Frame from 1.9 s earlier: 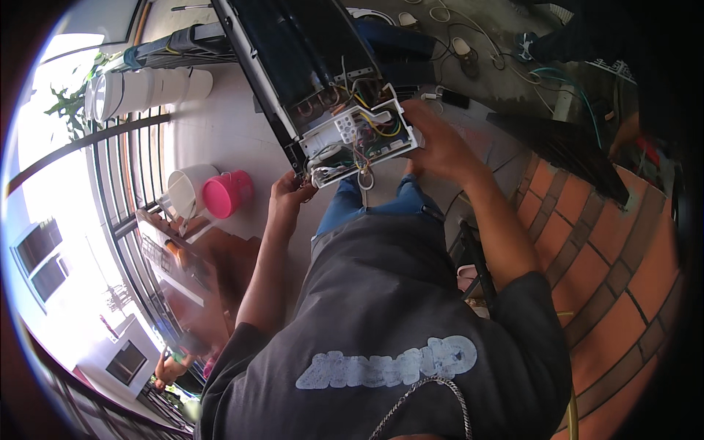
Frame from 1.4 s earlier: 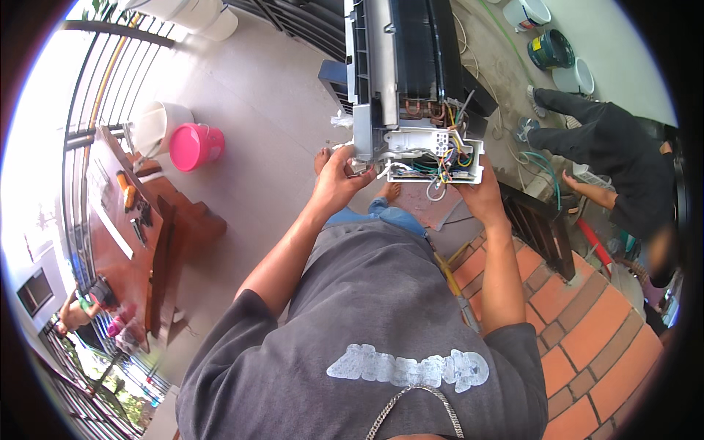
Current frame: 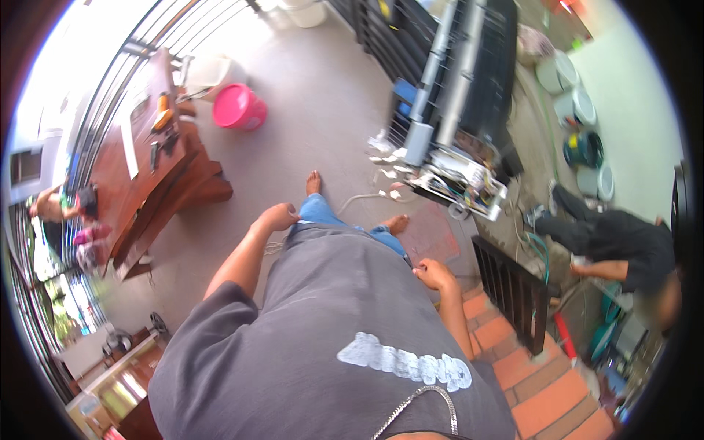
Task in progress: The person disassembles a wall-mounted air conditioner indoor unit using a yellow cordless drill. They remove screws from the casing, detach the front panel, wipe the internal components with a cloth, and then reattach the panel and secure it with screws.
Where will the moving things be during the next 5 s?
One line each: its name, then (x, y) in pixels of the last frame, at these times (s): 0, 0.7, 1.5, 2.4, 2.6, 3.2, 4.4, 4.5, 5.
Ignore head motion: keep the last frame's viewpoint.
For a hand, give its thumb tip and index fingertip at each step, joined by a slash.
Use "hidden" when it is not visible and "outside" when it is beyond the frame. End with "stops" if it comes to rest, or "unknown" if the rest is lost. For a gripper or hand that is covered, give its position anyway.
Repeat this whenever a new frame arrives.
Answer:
yellow cordless drill: (162, 117) (162, 117) (157, 113) (402, 299) (435, 318) (513, 245) (508, 178) (506, 183) (501, 181)
left hand: (302, 217)/(294, 210) (170, 174)/(168, 174) (161, 178)/(165, 176) (375, 133)/(382, 143) (401, 137)/(412, 150) (429, 146)/(452, 154) (433, 151)/(452, 160) stops
right hand: (416, 270)/(423, 262) (219, 113)/(212, 112) (172, 112)/(163, 106) (369, 284)/(382, 277) (400, 300)/(416, 293) (477, 259)/(497, 246) (487, 195)/(501, 189) (484, 200)/(499, 196) (481, 199)/(493, 196)

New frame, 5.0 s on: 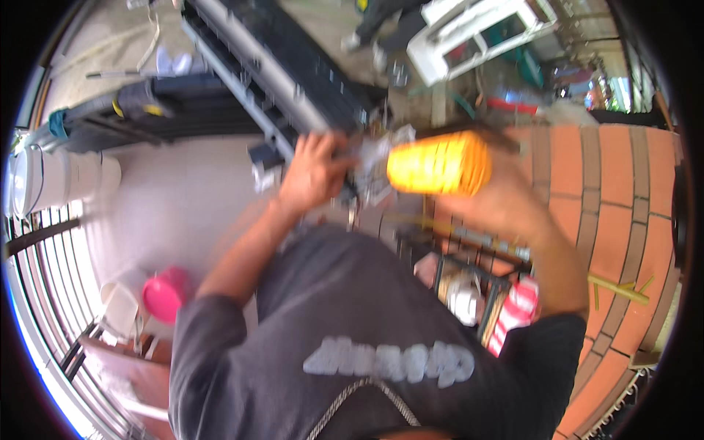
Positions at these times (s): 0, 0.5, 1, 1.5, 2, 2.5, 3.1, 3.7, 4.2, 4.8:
yellow cordless drill: (437, 166) (433, 167) (435, 164) (524, 197) (350, 282) (223, 343) (172, 394) (157, 368) (153, 379) hidden
wire bundle with white connectors: (353, 215) (353, 215) (353, 215) (353, 215) (353, 215) (353, 215) (353, 215) (353, 215) (353, 215) (349, 199)
left hand: (337, 174)/(358, 164) (339, 171)/(358, 162) (335, 170)/(355, 161) (319, 163)/(336, 149) (327, 307)/(318, 283) (241, 359)/(226, 347) (179, 396)/(184, 393) (159, 367)/(174, 367) (151, 367)/(152, 369) (313, 214)/(311, 204)
right hand: (439, 192)/(436, 175) (443, 196)/(443, 170) (438, 186)/(440, 169) (495, 220)/(500, 194) (364, 298)/(353, 281) (247, 361)/(238, 338) (256, 303)/(258, 290) (298, 293)/(306, 290) (376, 207)/(377, 202) (341, 195)/(350, 190)

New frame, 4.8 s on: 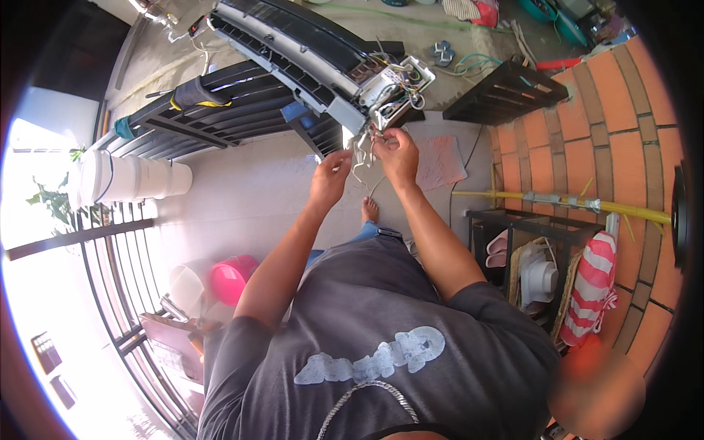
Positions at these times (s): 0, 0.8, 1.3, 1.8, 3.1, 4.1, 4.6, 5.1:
left hand: (348, 161)/(348, 155) (345, 141)/(345, 140) (341, 141)/(337, 138) (342, 148)/(339, 141) (319, 130)/(325, 128) (363, 143)/(360, 142) (360, 137)/(360, 141) (356, 137)/(345, 137)
right hand: (374, 140)/(384, 137) (384, 139)/(378, 135) (385, 147)/(390, 142) (365, 143)/(367, 142) (374, 139)/(379, 129) (378, 151)/(389, 141) (369, 148)/(373, 141) (368, 141)/(370, 138)

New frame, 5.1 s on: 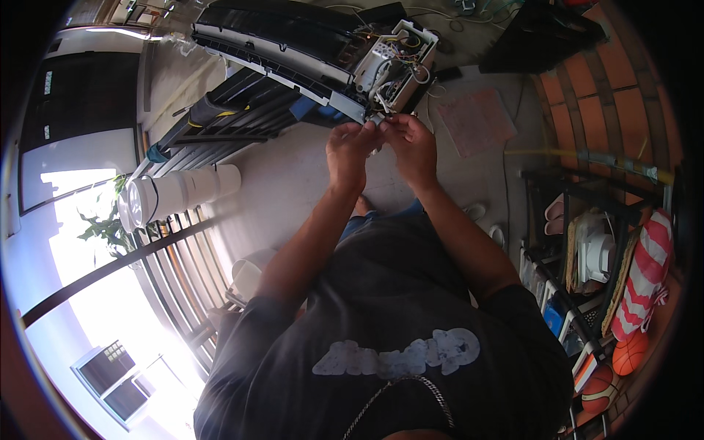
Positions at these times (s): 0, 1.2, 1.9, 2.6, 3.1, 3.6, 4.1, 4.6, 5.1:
yellow cordless drill: hidden (272, 340) (272, 340) (253, 335) (241, 337) (249, 328) (251, 328) (252, 332) (259, 328)
wire bundle with white connectors: (380, 119) (419, 110) hidden hidden hidden hidden hidden hidden hidden
left hand: (368, 124)/(359, 125) (345, 263)/(347, 263) (314, 349)/(307, 359) (310, 354)/(309, 354) (308, 356)/(310, 353) (304, 372)/(304, 371) (317, 366)/(316, 365) (309, 361)/(308, 361) (303, 352)/(299, 353)
right hand: (383, 126)/(386, 121) (408, 190)/(409, 188) (267, 331)/(265, 338) (248, 325)/(242, 324) (260, 338)/(255, 323) (274, 333)/(269, 318) (276, 333)/(269, 315) (278, 337)/(271, 321) (287, 335)/(277, 317)

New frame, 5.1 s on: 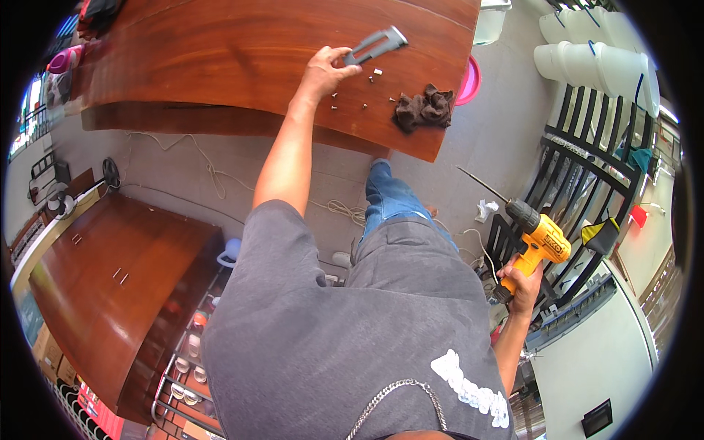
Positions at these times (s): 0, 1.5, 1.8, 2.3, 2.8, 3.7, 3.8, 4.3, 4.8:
yellow cordless drill: (543, 239) (536, 248) (534, 250) (531, 251) (535, 247) (533, 237) (534, 234) (527, 224) (534, 236)
dark brown cloth: (424, 108) (457, 44) (435, 47) (414, 56) stops
left hand: (358, 72)/(349, 53) (514, 26)/(511, 26) (490, 19)/(486, 8) (370, 0)/outside (301, 76)/(315, 80) (308, 86)/(311, 86) (307, 90)/(312, 89) (328, 136)/(334, 128) outside
right hand: (511, 269)/(524, 248) (503, 275)/(514, 257) (498, 276)/(511, 258) (496, 276)/(509, 257) (500, 272)/(512, 255) (503, 264)/(514, 242) (504, 262)/(514, 240) (506, 250)/(514, 225) (514, 255)/(521, 235)

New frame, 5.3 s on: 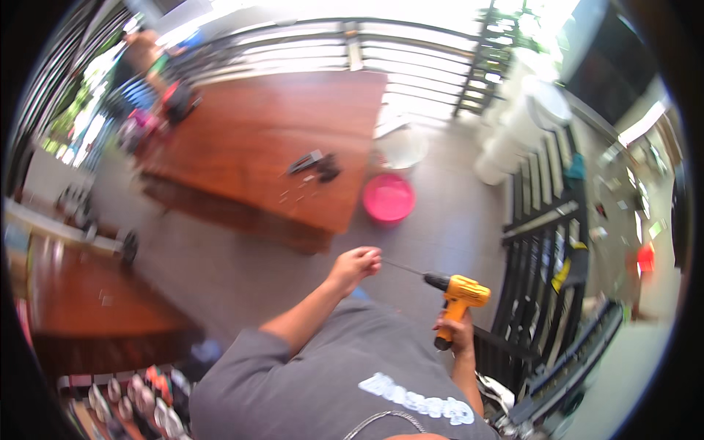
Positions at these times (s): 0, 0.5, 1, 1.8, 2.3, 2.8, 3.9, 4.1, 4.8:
yellow cordless drill: (462, 296) (455, 319) (428, 402) outside outside outside outside outside outside
wire bundle with white connectors: hidden hidden (496, 424) (496, 424) (501, 410) (503, 404) (504, 415) stops
left hand: (373, 253)/(377, 253) (404, 225)/(404, 232) (464, 299)/(459, 304) (484, 409)/(478, 409) (497, 408)/(495, 404) (500, 404)/(501, 394) (505, 411)/(501, 409) (505, 410)/(501, 409) (505, 420)/(505, 412)
right hand: (442, 319)/(449, 301) (429, 325)/(436, 319) (408, 393)/(423, 394) outside outside outside outside outside outside

